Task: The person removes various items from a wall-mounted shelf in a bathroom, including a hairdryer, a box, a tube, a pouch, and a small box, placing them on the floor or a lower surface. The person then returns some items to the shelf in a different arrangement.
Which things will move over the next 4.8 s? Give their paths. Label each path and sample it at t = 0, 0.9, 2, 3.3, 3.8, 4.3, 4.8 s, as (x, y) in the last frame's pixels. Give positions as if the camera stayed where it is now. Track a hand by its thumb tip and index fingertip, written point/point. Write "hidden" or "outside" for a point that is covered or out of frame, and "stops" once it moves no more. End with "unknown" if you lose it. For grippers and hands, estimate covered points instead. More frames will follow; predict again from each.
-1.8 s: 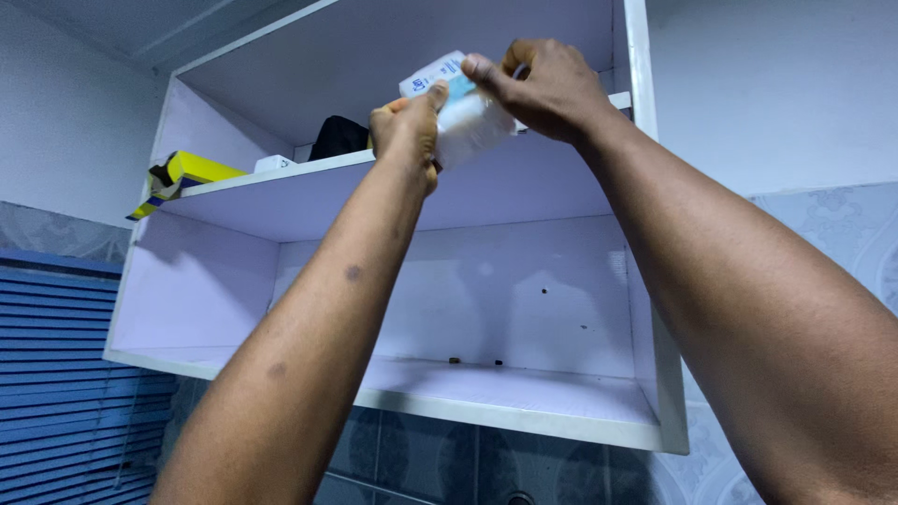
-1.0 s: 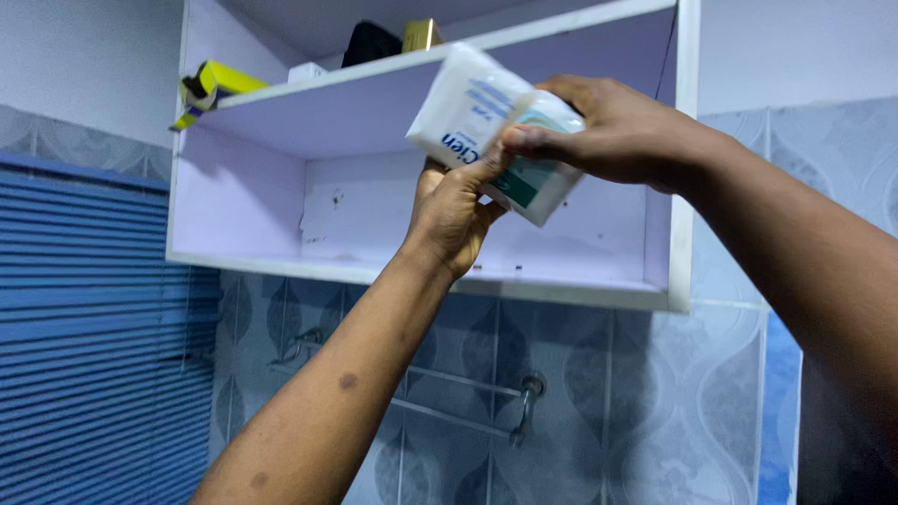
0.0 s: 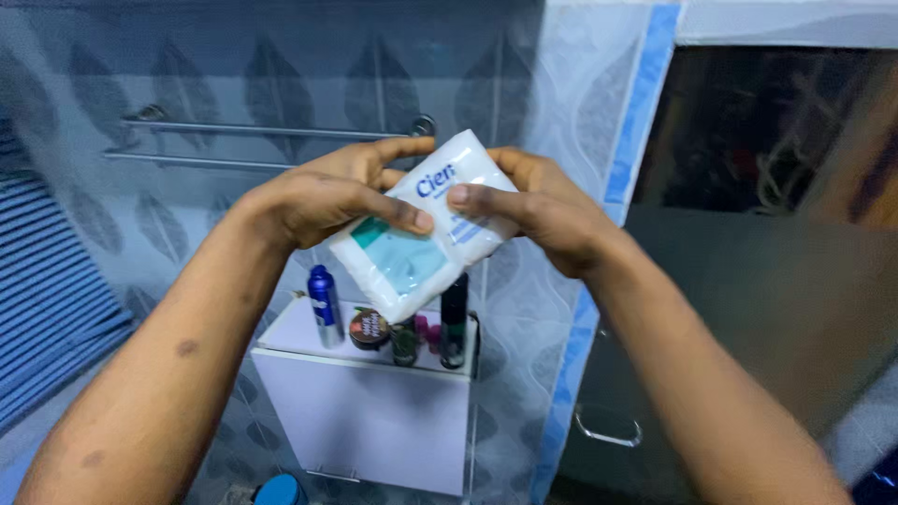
white Cien soap pack: (425, 227) (513, 443) outside outside outside outside outside
left hand: (421, 229)/(426, 146) (469, 433)/(478, 433) outside outside outside outside outside
right hand: (456, 197)/(461, 170) (534, 424)/(533, 422) outside outside outside outside outside

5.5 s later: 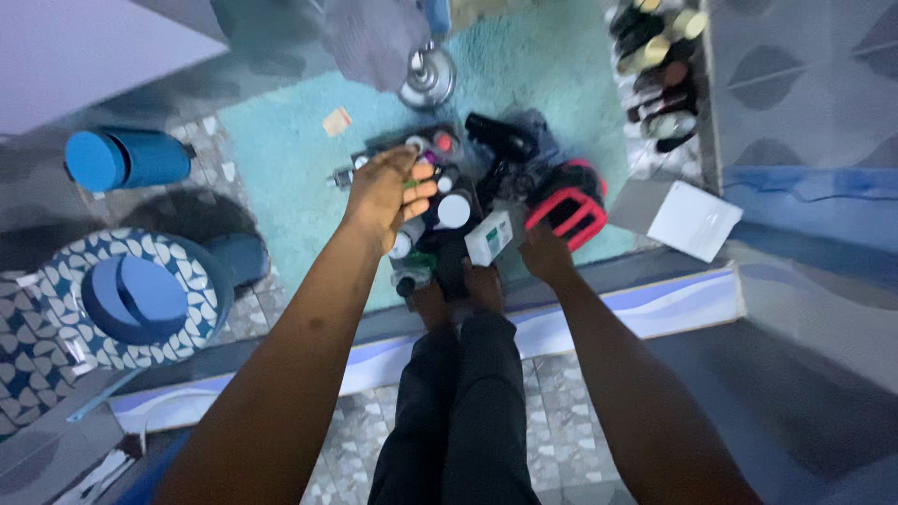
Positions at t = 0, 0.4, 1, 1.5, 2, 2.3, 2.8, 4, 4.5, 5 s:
left hand: (411, 154)/(418, 154) (382, 18)/(394, 30) unknown
right hand: (520, 247)/(530, 241) (567, 153)/(556, 142) unknown

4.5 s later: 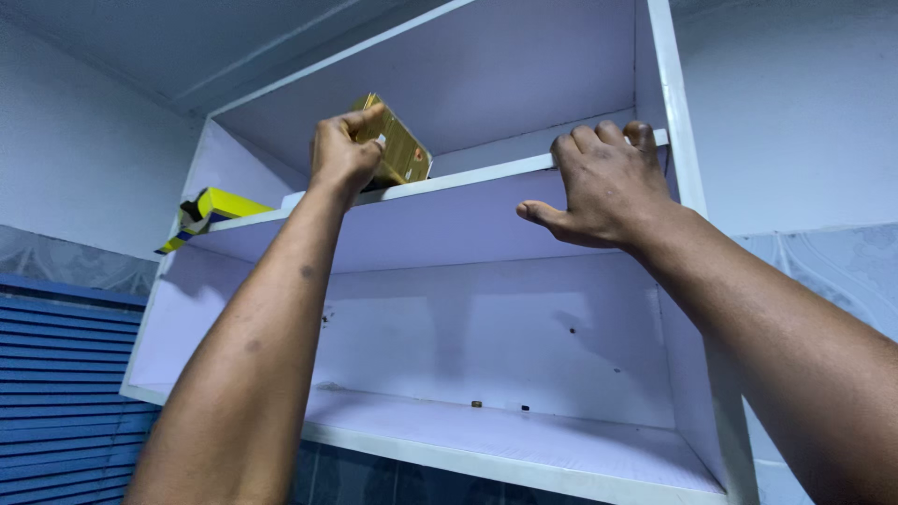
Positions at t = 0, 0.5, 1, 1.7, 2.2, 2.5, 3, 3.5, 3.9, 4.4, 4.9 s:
shiny gold box: (394, 144) (491, 119) (501, 92) (499, 93) (503, 93) (512, 92) (518, 101) (513, 118) (519, 135) (586, 237) outside
black zip pouch with blue trim: (343, 167) (343, 167) (343, 167) (369, 156) (369, 141) (367, 140) (357, 140) (376, 152) (363, 139) (392, 197) (504, 492)
left hand: (386, 139)/(384, 112) (446, 129)/(448, 99) (392, 122)/(407, 98) (360, 167)/(353, 166) (360, 163)/(354, 176) (348, 109)/(336, 141) (369, 171)/(297, 120) (361, 188)/(346, 107) (353, 176)/(336, 135) (346, 217)/(281, 197) outside
right hand: (525, 215)/(568, 170) (518, 159)/(599, 69) (518, 128)/(547, 102) (522, 126)/(544, 91) (526, 127)/(547, 91) (534, 129)/(555, 97) (541, 146)/(563, 108) (536, 155)/(561, 120) (542, 177)/(568, 130) (615, 303)/(659, 245) outside

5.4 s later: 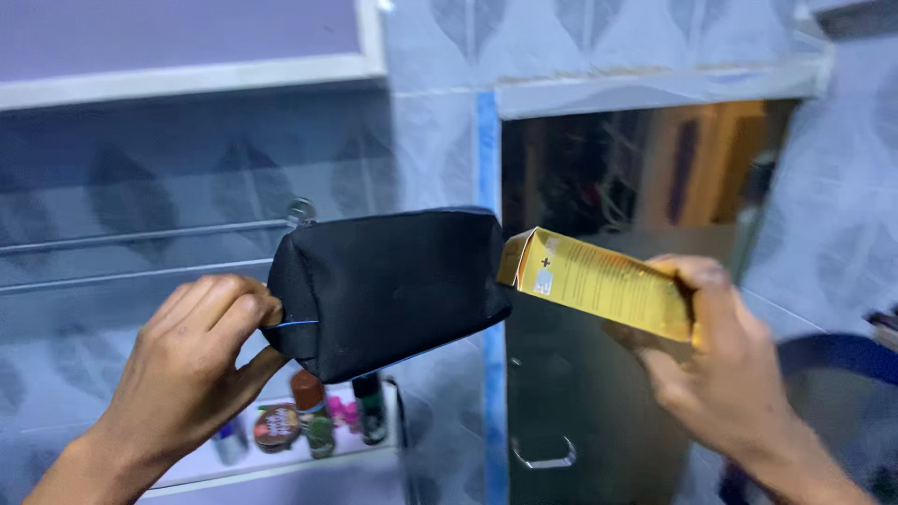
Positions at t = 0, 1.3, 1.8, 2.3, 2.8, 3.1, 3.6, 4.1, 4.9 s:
shiny gold box: (603, 285) outside outside outside outside outside stops
black zip pouch with blue trim: (390, 292) (866, 470) outside (833, 450) outside outside outside outside outside
left hand: (280, 356)/(268, 315) (713, 454)/(717, 417) (741, 459)/(747, 422) (694, 445)/(693, 412) (761, 480)/(759, 438) (748, 489)/(761, 463) (771, 500)/(771, 461) outside/(825, 440) outside/(796, 463)
right hand: (620, 330)/(658, 267) outside outside outside outside outside outside outside outside

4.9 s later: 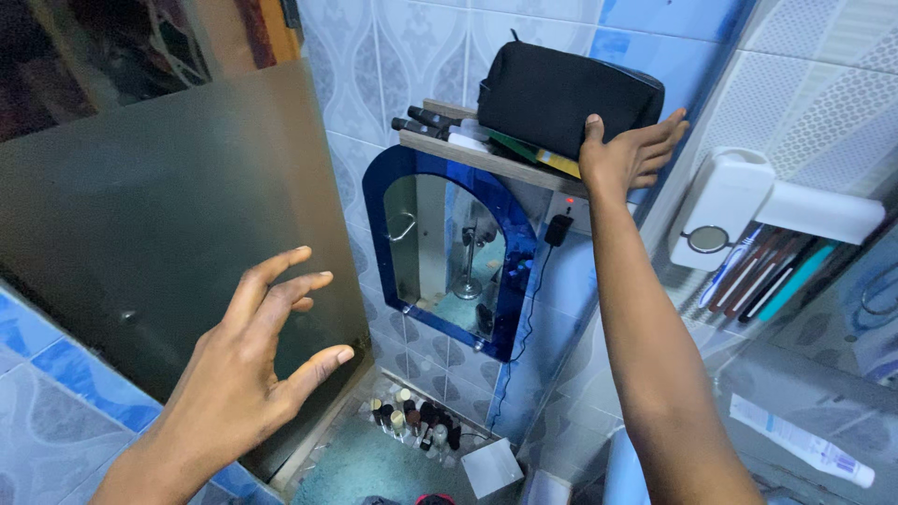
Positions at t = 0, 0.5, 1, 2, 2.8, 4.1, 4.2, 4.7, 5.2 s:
left hand: (345, 356)/(322, 277) (275, 349)/(242, 266) outside unknown
right hand: (591, 124)/(690, 114) (485, 84)/(595, 34) unknown

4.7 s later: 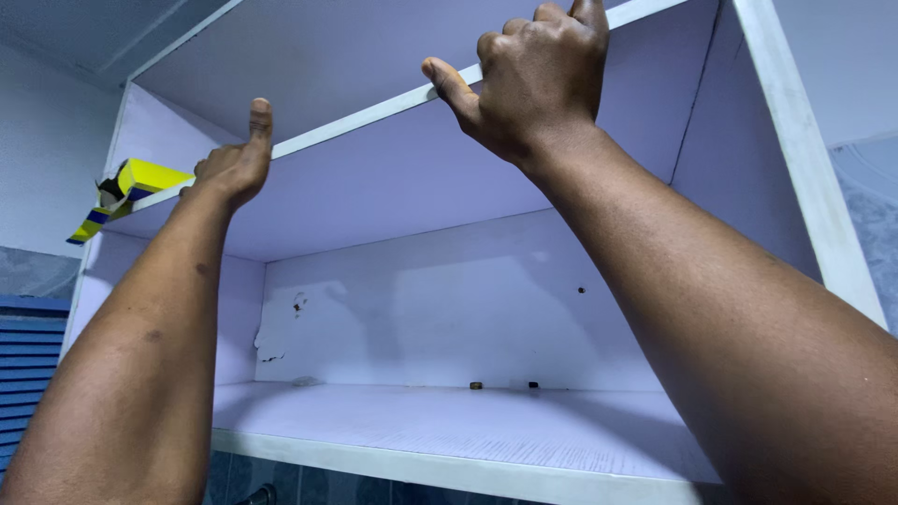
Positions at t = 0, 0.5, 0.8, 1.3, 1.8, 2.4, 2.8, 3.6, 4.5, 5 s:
small white box: hidden hidden hidden hidden (324, 108) (310, 122) (373, 111) (391, 110) (374, 105) (400, 97)
left hand: (266, 105)/(259, 147) (274, 104)/(274, 150) (282, 105)/(257, 134) (331, 66)/(329, 130) (339, 97)/(315, 106) (317, 133)/(277, 93) (380, 108)/(360, 106) (393, 112)/(372, 102) (385, 115)/(376, 103) (412, 75)/(405, 82)
right hand: (432, 66)/(522, 96) (436, 63)/(521, 87) (435, 65)/(524, 97) (431, 59)/(516, 90) (427, 79)/(503, 91) (423, 94)/(502, 106) (421, 112)/(498, 115) (402, 143)/(469, 125) (392, 140)/(454, 116) (396, 152)/(464, 119)

